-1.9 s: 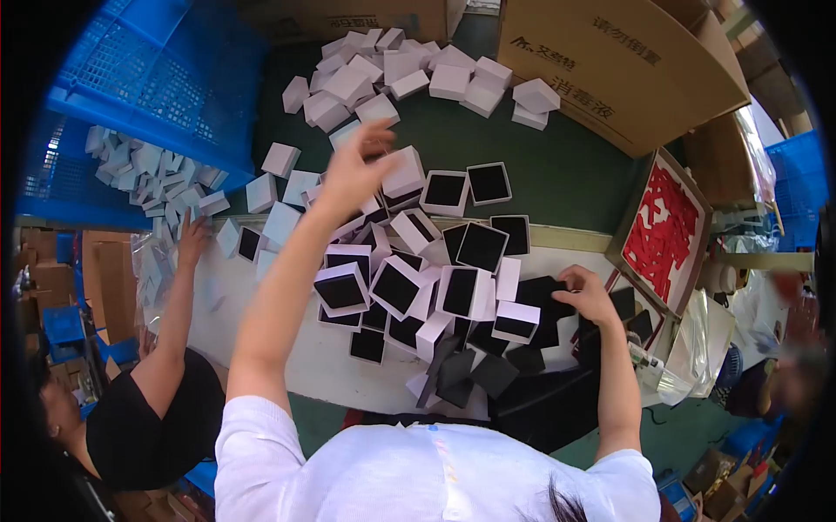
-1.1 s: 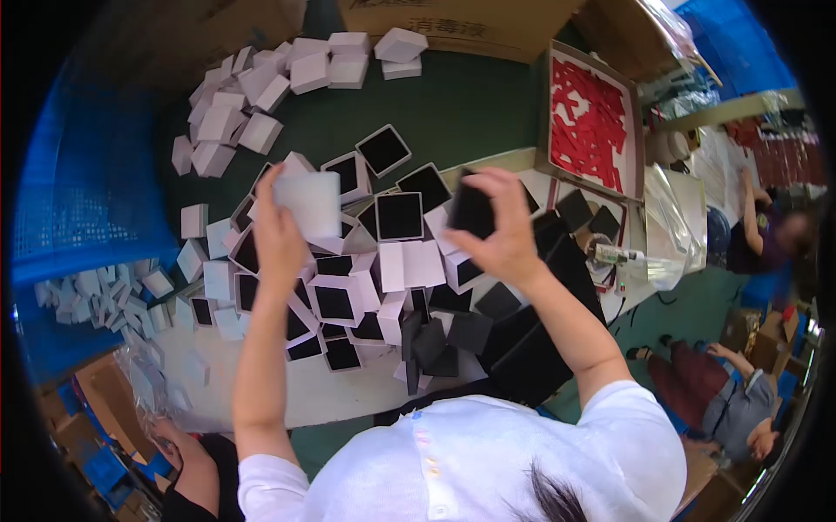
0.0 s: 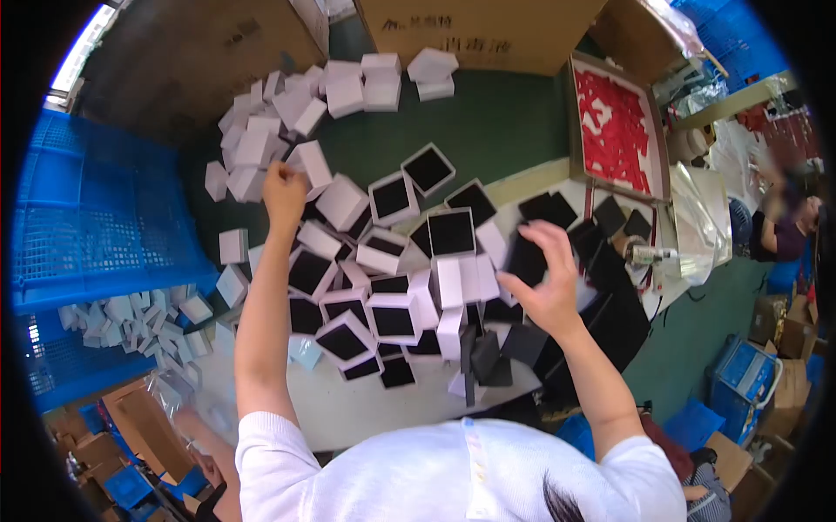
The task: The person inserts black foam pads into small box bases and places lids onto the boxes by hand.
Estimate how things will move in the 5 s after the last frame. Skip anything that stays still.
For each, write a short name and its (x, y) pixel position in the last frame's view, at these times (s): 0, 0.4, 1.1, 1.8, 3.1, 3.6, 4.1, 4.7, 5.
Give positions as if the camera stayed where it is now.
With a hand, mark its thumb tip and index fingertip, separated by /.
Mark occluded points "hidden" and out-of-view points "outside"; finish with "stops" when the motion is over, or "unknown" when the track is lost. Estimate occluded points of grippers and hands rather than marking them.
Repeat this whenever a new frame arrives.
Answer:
black foam pad: (525, 258) (414, 257) (438, 261) (410, 271) hidden hidden hidden hidden hidden
white box base: (308, 166) (411, 256) (440, 264) (411, 276) hidden hidden hidden hidden hidden
white box base: (435, 87) (435, 87) (435, 87) (440, 80) (477, 237) (417, 234) hidden hidden hidden
black foam pad: (549, 211) (549, 211) (549, 211) (530, 213) (478, 235) (417, 229) hidden hidden hidden
white box base: hidden hidden hidden hidden (379, 146) (375, 139) (445, 209) (445, 228) (445, 242)
black foam pad: hidden hidden hidden hidden hidden (529, 247) (476, 204) (445, 227) (445, 242)
left hand: (299, 177)/(292, 173) (383, 243)/(374, 228) (445, 261)/(443, 235) (440, 79)/(422, 50) (476, 258)/(453, 181) (372, 161)/(363, 146) (444, 243)/(461, 167) (463, 228)/(441, 173) (458, 266)/(447, 171)
right hand: (497, 276)/(522, 232) (395, 293)/(400, 246) (467, 264)/(470, 219) (517, 245)/(534, 194) (476, 273)/(493, 201) (509, 220)/(511, 213) (472, 169)/(480, 157) (523, 194)/(520, 164) (537, 255)/(521, 208)

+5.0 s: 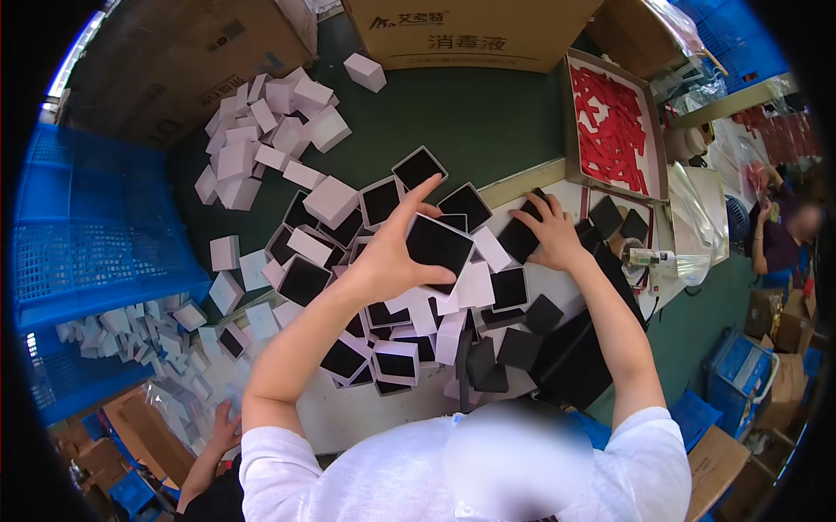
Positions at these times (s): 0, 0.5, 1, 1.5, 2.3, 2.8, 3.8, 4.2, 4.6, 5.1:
white box base: (438, 251) (447, 235) (447, 235) hidden hidden hidden hidden hidden hidden hidden
black foam pad: (438, 249) (447, 235) (447, 235) hidden hidden hidden hidden hidden hidden hidden
white box base: hidden (312, 138) (316, 144) (372, 315) (307, 351) (307, 351) hidden hidden hidden hidden
black foam pad: (521, 232) (530, 198) (515, 197) (392, 285) (310, 341) (310, 341) hidden hidden hidden hidden
black foam pad: (532, 209) (526, 193) (507, 189) (454, 230) (452, 250) (460, 249) (436, 294) hidden hidden hidden
white box base: hidden hidden hidden hidden hidden (276, 190) (436, 295) hidden hidden hidden
stack of black foam pads: hidden hidden hidden hidden (586, 249) (586, 249) (586, 249) (595, 266) (593, 274) (552, 249)
left hand: (451, 278)/(439, 180) (339, 158)/(320, 120) (356, 149)/(320, 129) (413, 292)/(408, 199) (302, 228)/(294, 191) (295, 193)/(285, 187) (429, 312)/(436, 250) (594, 265)/(576, 204) (597, 274)/(597, 224) (571, 263)/(575, 186)
right hand: (532, 258)/(516, 212) (532, 225)/(542, 189) (516, 223)/(523, 184) (445, 281)/(419, 247) (442, 279)/(433, 240) (437, 279)/(430, 241) (531, 310)/(554, 267) (590, 308)/(616, 288) (587, 309)/(613, 286) (551, 293)/(594, 252)

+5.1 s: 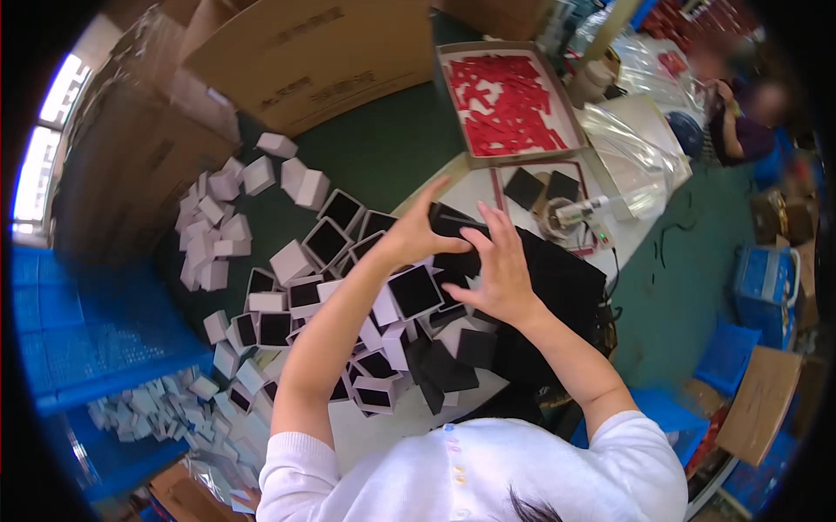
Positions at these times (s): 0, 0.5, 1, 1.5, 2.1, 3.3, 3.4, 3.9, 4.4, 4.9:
stack of black foam pads: (456, 240) (454, 205) (406, 206) (439, 233) (473, 248) (434, 214) hidden hidden hidden hidden
white box base with black foam: (311, 188) (323, 195) (335, 249) (362, 271) (362, 271) hidden hidden hidden hidden hidden
white box base: (293, 176) (293, 176) (293, 176) (305, 168) (439, 147) stops
white box base: (276, 145) (276, 145) (276, 145) (276, 145) (281, 155) (293, 410) (298, 434) (301, 454) (304, 463) hidden
light blue box lid: hidden hidden hidden hidden hidden (243, 444) (243, 444) (253, 432) (299, 456) (272, 466)
left hand: (465, 247)/(449, 175) (330, 206)/(317, 201) (338, 276)/(323, 252) (313, 187)/(308, 181) (286, 160)/(268, 140) (281, 415)/(267, 399) (292, 437)/(276, 431) (315, 454)/(289, 458) (315, 456)/(280, 462) (288, 464)/(267, 471)
right hand: (454, 281)/(467, 229) (445, 218)/(453, 182) (387, 237)/(387, 180) (422, 262)/(419, 208) (451, 275)/(461, 224) (412, 239)/(404, 206) (365, 254)/(352, 226) (266, 437)/(245, 432) (308, 462)/(296, 472) (220, 412)/(204, 408)

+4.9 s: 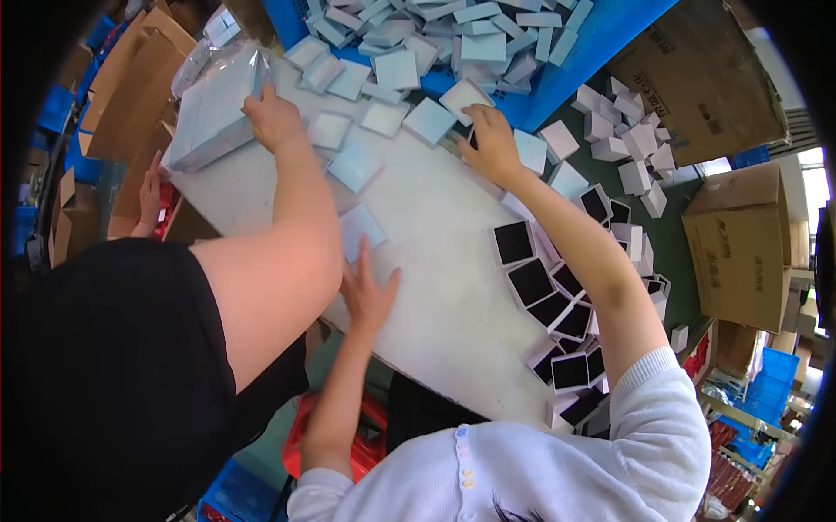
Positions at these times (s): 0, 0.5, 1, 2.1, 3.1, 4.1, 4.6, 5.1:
light blue box lid: (359, 231) (293, 234) stops
white box base with black foam: (475, 137) (493, 152) (494, 158) hidden hidden hidden hidden hidden
light blue box lid: (465, 100) (479, 108) (536, 149) (338, 253) stops
white box base with black foam: (513, 243) (513, 243) (513, 243) (509, 247) (431, 273) hidden hidden hidden
light blue box lid: hidden hidden (504, 118) (464, 154) (437, 263) (418, 221) stops
light blue box lid: (354, 166) (354, 166) (354, 166) (354, 166) (354, 166) (336, 168) (444, 250) (437, 296)
left hand: (400, 271)/(372, 235) (499, 179)/(477, 143) (485, 177)/(494, 139) (502, 273)/(504, 236) (432, 295)/(425, 243) (547, 326)/(549, 289) (427, 318)/(403, 275) (447, 313)/(419, 262)
right hand: (459, 139)/(465, 110) (472, 119)/(478, 88) (533, 160)/(541, 131) (471, 171)/(472, 157) (442, 279)/(426, 255) (337, 195)/(339, 155) (463, 276)/(427, 240) (440, 321)/(421, 295)

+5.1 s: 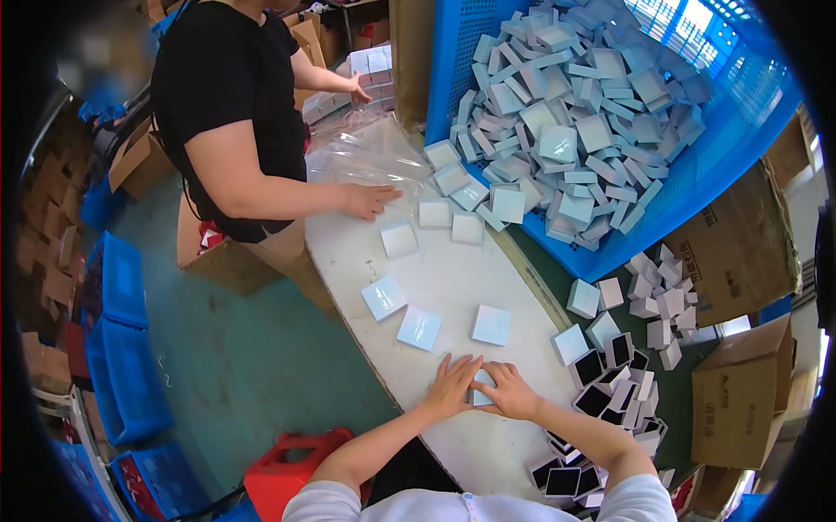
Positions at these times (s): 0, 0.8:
light blue box lid: (483, 388) (442, 320)
left hand: (483, 405)/(480, 357) (438, 341)/(430, 302)
right hand: (479, 408)/(473, 382) (552, 292)/(566, 269)

